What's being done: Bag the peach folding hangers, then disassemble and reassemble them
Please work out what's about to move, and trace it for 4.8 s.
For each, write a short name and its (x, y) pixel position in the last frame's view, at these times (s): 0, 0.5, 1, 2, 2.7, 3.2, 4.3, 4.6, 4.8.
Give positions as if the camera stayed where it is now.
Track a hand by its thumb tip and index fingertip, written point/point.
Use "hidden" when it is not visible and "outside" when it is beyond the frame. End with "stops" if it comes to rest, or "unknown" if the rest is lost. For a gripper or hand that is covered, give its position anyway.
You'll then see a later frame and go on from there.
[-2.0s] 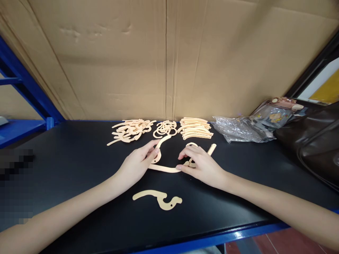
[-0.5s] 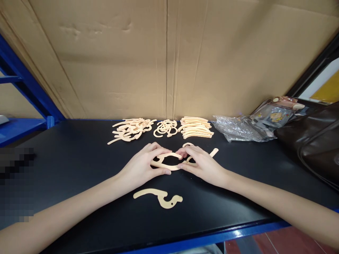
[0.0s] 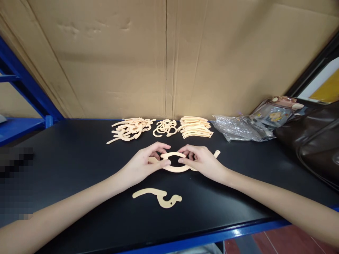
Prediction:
peach folding hanger body with hook: (191, 167) (193, 173) (193, 172) (191, 158) (192, 158) (189, 158) (196, 161) (199, 163) (203, 166)
peach curved hanger end piece: (166, 155) (169, 160) (159, 163) (147, 162) (152, 169) (148, 172) (165, 168) stops
left hand: (170, 161)/(170, 150) (159, 161)/(174, 169) (159, 166)/(157, 169) (158, 162)/(166, 163) (165, 171)/(172, 168) (161, 168)/(167, 164) (170, 165)/(171, 164) (175, 177)/(178, 177) (173, 177)/(176, 180)
right hand: (179, 159)/(178, 154) (182, 156)/(181, 148) (181, 161)/(182, 153) (176, 170)/(181, 170) (176, 185)/(185, 181) (175, 173)/(183, 173) (183, 157)/(178, 158) (184, 157)/(178, 150) (185, 155)/(183, 146)

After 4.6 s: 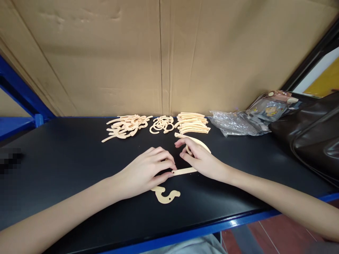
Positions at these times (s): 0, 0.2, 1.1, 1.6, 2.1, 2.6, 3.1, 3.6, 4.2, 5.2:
peach folding hanger body with hook: (196, 158) (199, 161) (202, 154) (203, 153) (205, 152) (207, 154) (202, 155) (202, 155) (194, 154) (195, 152)
peach curved hanger end piece: (161, 164) (160, 164) (157, 161) (160, 150) (159, 162) (163, 169) (166, 169) (166, 168) (157, 166) (151, 168)
left hand: (172, 173)/(175, 173) (171, 173)/(173, 176) (162, 168)/(164, 161) (153, 154)/(160, 153) (167, 166)/(160, 166) (169, 174)/(161, 171) (168, 173)/(161, 172) (169, 171)/(161, 172) (166, 166)/(154, 172) (165, 169)/(154, 173)
right hand: (181, 153)/(175, 147) (182, 151)/(180, 142) (176, 171)/(174, 167) (177, 170)/(175, 168) (176, 168)/(178, 166) (174, 174)/(176, 171) (173, 175)/(175, 173) (171, 174)/(175, 172) (175, 173)/(174, 167) (174, 172)/(172, 174)

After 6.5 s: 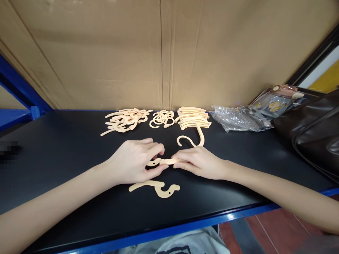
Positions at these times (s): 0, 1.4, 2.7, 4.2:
peach folding hanger body with hook: (195, 147) (187, 156) (161, 147) (131, 147)
peach curved hanger end piece: (151, 163) (164, 157) (134, 141) (118, 133)
peach curved hanger end piece: (157, 186) (157, 186) (169, 171) (183, 151)
left hand: (165, 163)/(159, 157) (166, 169)/(167, 152) (162, 155)/(172, 152) (158, 157)/(169, 152)
right hand: (174, 166)/(174, 167) (172, 174)/(171, 152) (178, 159)/(172, 158) (185, 147)/(176, 149)

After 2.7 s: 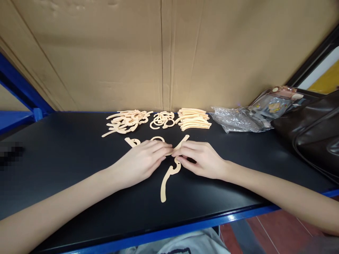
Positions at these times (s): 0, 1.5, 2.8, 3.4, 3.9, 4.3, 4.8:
peach folding hanger body with hook: (162, 148) (132, 148) (133, 156) (133, 156) (127, 157) (127, 159) (127, 159)
peach curved hanger end piece: (136, 142) (119, 134) (122, 142) (124, 140) (117, 141) (111, 140) (112, 140)
peach curved hanger end piece: (169, 172) (183, 152) (183, 149) (186, 154) stops
left hand: (163, 156)/(173, 153) (159, 158)/(170, 153) (172, 160)/(166, 159) (173, 163)/(171, 158) (175, 158)/(169, 157) (173, 161)/(172, 161) (175, 163)/(173, 163)
right hand: (179, 160)/(173, 159) (186, 148)/(177, 150) (180, 151)/(178, 151) (177, 160)/(175, 158) (178, 153)/(177, 151) (178, 157)/(178, 156) (179, 161)/(179, 158)

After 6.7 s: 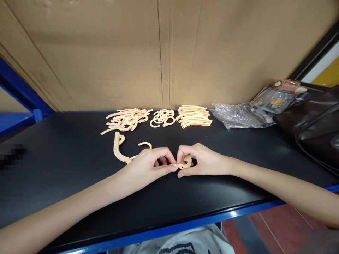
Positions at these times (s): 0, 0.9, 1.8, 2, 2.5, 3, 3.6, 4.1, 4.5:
peach folding hanger body with hook: (131, 159) (170, 159) (184, 154) (186, 159) (186, 161) (177, 164) (153, 149) (115, 144) (118, 143)
peach curved hanger end piece: (121, 140) (133, 148) (160, 147) (165, 148) (169, 156) (163, 168) hidden hidden hidden
peach curved hanger end piece: (188, 160) (209, 139) (199, 135) (198, 135) (178, 148) hidden hidden hidden hidden
left hand: (178, 166)/(174, 168) (171, 163)/(172, 157) (163, 155)/(160, 147) (163, 152)/(164, 151) (169, 163)/(176, 150) (163, 174)/(175, 145) (154, 156)/(157, 142) (125, 140)/(124, 138) (125, 140)/(124, 136)
right hand: (178, 179)/(182, 167) (206, 155)/(209, 157) (213, 143)/(207, 150) (206, 143)/(199, 145) (194, 151)/(184, 150) (195, 149)/(184, 146) (189, 152)/(185, 150) (188, 158)/(184, 156) (193, 151)/(184, 156)

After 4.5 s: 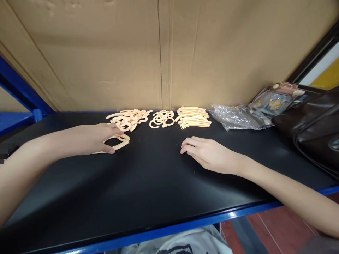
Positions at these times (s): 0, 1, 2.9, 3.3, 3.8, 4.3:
peach folding hanger body with hook: (118, 143) (109, 143) stops
left hand: (124, 140)/(124, 136) (321, 240)/(320, 230) unknown
right hand: (192, 152)/(183, 157) (218, 114)/(210, 116) (217, 129)/(211, 134) (191, 132)/(187, 137) (198, 123)/(195, 127) (185, 127)/(186, 133)

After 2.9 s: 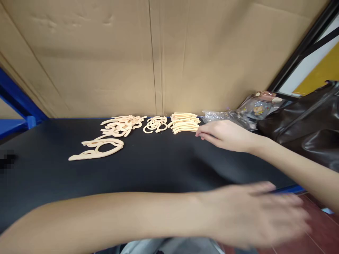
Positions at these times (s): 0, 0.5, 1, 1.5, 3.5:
right hand: (202, 134)/(198, 139) (181, 137)/(178, 142) (187, 129)/(185, 132) (174, 133)/(175, 138) (209, 135)/(204, 138)

